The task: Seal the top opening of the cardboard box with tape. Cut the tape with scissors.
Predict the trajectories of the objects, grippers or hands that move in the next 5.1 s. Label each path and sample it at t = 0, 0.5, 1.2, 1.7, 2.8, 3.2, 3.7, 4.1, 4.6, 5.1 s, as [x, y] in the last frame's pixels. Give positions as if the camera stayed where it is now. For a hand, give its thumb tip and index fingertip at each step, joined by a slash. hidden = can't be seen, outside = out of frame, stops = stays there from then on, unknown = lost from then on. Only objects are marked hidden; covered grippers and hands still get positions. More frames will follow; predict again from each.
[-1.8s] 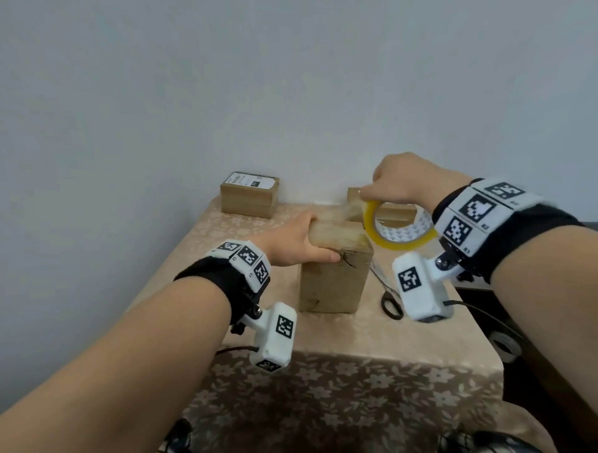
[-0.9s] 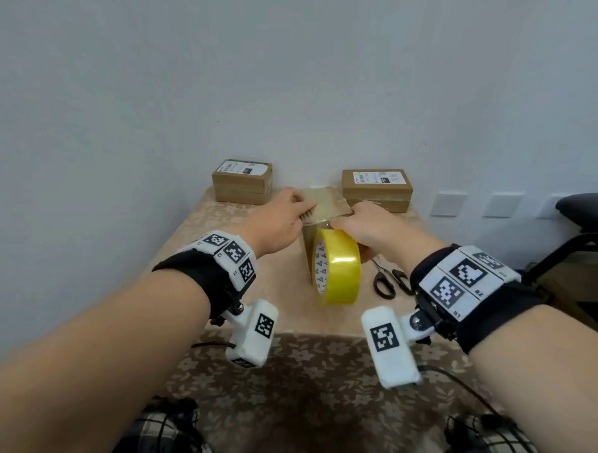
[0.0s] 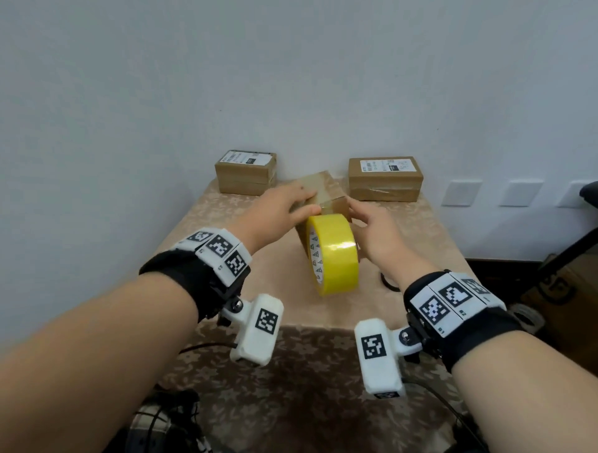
yellow tape roll: [332, 253] [311, 270] [316, 250] [299, 246] [305, 228] [307, 231] [300, 231] [300, 239] [309, 229] [302, 218]
black-handled scissors: [388, 282] [387, 271] [387, 261] [382, 211] [331, 169] [339, 168] [333, 169] [337, 169] [376, 159] [385, 246]
cardboard box with white label: [322, 199] [303, 200] [317, 191] [310, 191] [356, 236] [357, 236] [355, 238] [355, 239] [356, 223] [356, 223]
left hand: [317, 207]/[314, 194] [301, 227]/[283, 208] [338, 231]/[322, 191] [314, 212]/[279, 193] [329, 184]/[319, 197] [321, 194]/[311, 200] [316, 198]/[317, 211] [336, 203]/[313, 196] [330, 213]/[325, 193] [322, 207]/[316, 180]
right hand: [336, 212]/[328, 197] [305, 190]/[316, 185] [395, 271]/[389, 263] [385, 228]/[395, 197] [335, 190]/[344, 169] [343, 187]/[355, 168] [333, 191]/[349, 173] [337, 190]/[353, 170] [352, 163]/[362, 182] [358, 215]/[377, 268]

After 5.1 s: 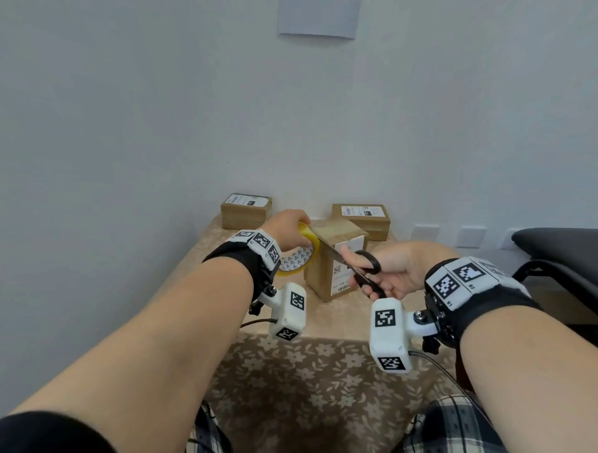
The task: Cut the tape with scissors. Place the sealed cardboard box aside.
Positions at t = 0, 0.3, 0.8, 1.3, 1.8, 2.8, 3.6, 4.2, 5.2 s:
yellow tape roll: [296, 250] [296, 254] [298, 257] [298, 257] [298, 268] [266, 280] [266, 282] [275, 282] [238, 286]
black-handled scissors: [351, 266] [339, 267] [337, 265] [333, 265] [333, 267] [288, 292] stops
left hand: [311, 243]/[307, 223] [312, 246]/[310, 226] [309, 228]/[300, 233] [306, 231]/[302, 233] [304, 242]/[304, 243] [274, 255]/[273, 257] [273, 268]/[274, 269] [280, 267]/[279, 267] [310, 244]/[302, 225]
right hand: [336, 248]/[349, 285] [325, 244]/[331, 279] [317, 240]/[324, 270] [314, 246]/[323, 270] [315, 259]/[329, 281] [276, 258]/[270, 255] [282, 262]/[288, 251] [283, 264]/[281, 263] [314, 260]/[329, 233]

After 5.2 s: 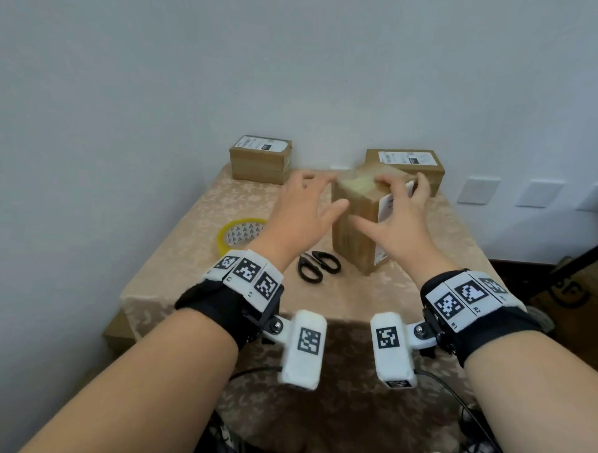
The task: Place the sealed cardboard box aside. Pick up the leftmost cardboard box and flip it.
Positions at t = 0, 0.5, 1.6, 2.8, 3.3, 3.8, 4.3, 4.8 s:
cardboard box with white label: [372, 217] [344, 144] [330, 164] [336, 164] stops
cardboard box with 070 label and printed underside: [261, 159] [261, 159] [264, 152] [277, 143] [362, 207] [370, 209] [373, 222] [374, 214]
left hand: [347, 198]/[336, 171] [328, 129]/[310, 129] [271, 134]/[266, 135] [258, 133]/[246, 142] [326, 168]/[327, 186] [335, 189]/[329, 181] [342, 202]/[333, 196] [350, 214]/[351, 206]
right hand: [350, 220]/[371, 183] [347, 169]/[361, 135] [296, 140]/[304, 139] [298, 147]/[312, 143] [401, 184]/[403, 201] [403, 191]/[407, 192] [404, 212]/[416, 204] [400, 214]/[400, 195]

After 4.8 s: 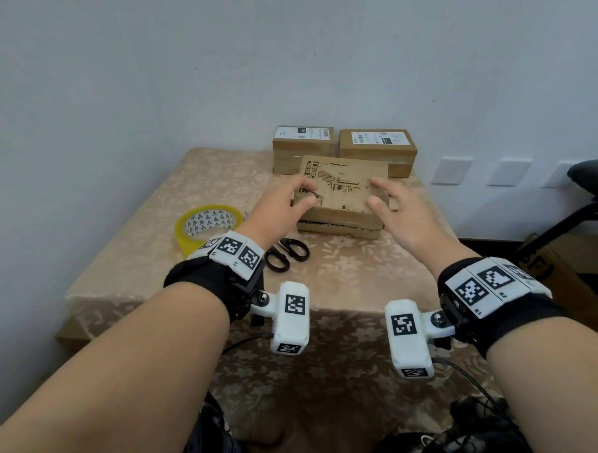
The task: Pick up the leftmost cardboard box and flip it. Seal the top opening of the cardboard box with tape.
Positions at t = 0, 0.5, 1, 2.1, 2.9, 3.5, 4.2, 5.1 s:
yellow tape roll: [209, 229] [209, 229] [209, 229] [238, 199] [281, 206] [283, 206] [265, 187] [275, 194]
left hand: [317, 197]/[319, 189] [322, 200]/[314, 190] [310, 184]/[303, 180] [240, 192]/[233, 198] [284, 176]/[274, 198] [298, 204]/[281, 174] [271, 148]/[254, 166] [293, 156]/[284, 166]
right hand: [369, 195]/[369, 176] [334, 208]/[336, 176] [346, 198]/[338, 179] [318, 182]/[321, 154] [295, 187]/[298, 190] [310, 181]/[313, 194] [296, 154]/[300, 167] [323, 165]/[327, 171]

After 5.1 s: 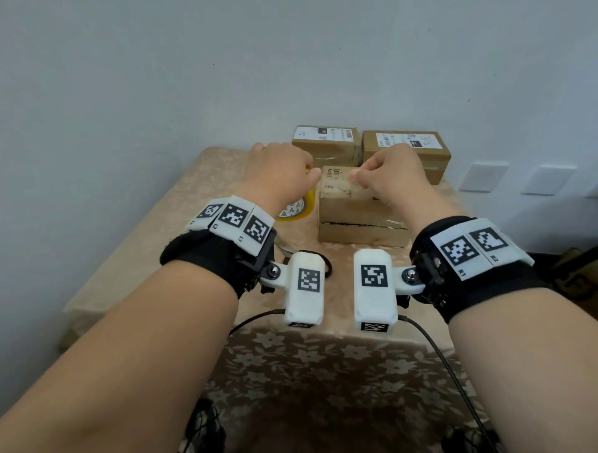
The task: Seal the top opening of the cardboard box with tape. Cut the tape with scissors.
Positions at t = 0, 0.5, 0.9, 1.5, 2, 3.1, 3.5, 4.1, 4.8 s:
yellow tape roll: [294, 201] [298, 204] [300, 213] [302, 209] [296, 208] [282, 218] [299, 216] [289, 215] [288, 214]
cardboard box with 070 label and printed underside: [363, 206] [363, 206] [363, 206] [380, 208] [379, 207] [385, 205] stops
left hand: [317, 160]/[306, 171] [320, 165]/[309, 176] [322, 175]/[309, 191] [331, 199]/[316, 170] [321, 203]/[319, 174] [314, 209]/[318, 182] [305, 215]/[320, 176] [298, 206]/[303, 172] [298, 200]/[299, 169]
right hand: [350, 171]/[356, 178] [352, 179]/[356, 185] [361, 181]/[375, 169] [333, 212]/[335, 172] [324, 213]/[327, 174] [340, 188]/[361, 169] [339, 198]/[357, 170] [343, 174]/[343, 172] [316, 273]/[314, 246]

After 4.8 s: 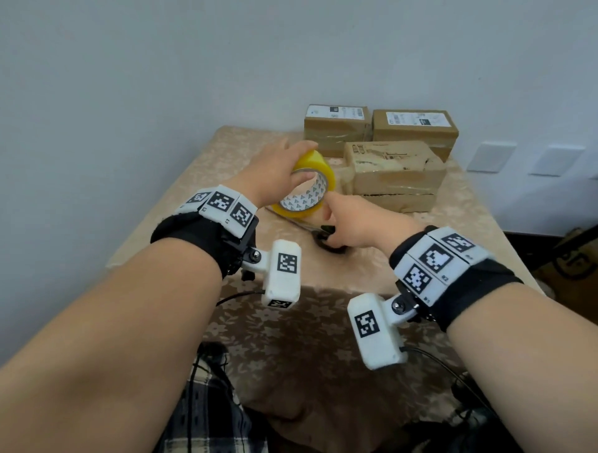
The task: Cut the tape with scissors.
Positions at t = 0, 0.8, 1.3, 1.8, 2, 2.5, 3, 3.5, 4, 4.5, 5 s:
yellow tape roll: [303, 185] [306, 193] [317, 196] [318, 197] [319, 198] [320, 200] [316, 200] [305, 203] [306, 203] [308, 204] [313, 196]
black-handled scissors: [316, 232] [349, 137] [350, 154] [371, 139] [396, 160] [408, 229] [356, 144] [356, 153] [392, 229] [377, 217] [367, 211]
cardboard box with 070 label and printed underside: [393, 177] [395, 177] [399, 178] [399, 177] [399, 179] [399, 179] [399, 177] [398, 177] [407, 176] stops
left hand: [312, 171]/[314, 143] [314, 177]/[313, 149] [332, 187]/[338, 153] [338, 180]/[330, 154] [339, 174]/[329, 156] [342, 173]/[340, 163] [344, 186]/[335, 167] [335, 187]/[329, 170] [336, 182]/[325, 167] [335, 168]/[319, 172] [333, 168]/[322, 174]
right hand: [328, 238]/[326, 215] [350, 156]/[368, 140] [353, 173]/[369, 151] [361, 157]/[379, 138] [376, 150]/[375, 173] [395, 204]/[395, 244] [357, 165]/[371, 147] [358, 170]/[371, 146] [372, 212]/[381, 249] [353, 196]/[363, 238] [346, 191]/[355, 226]

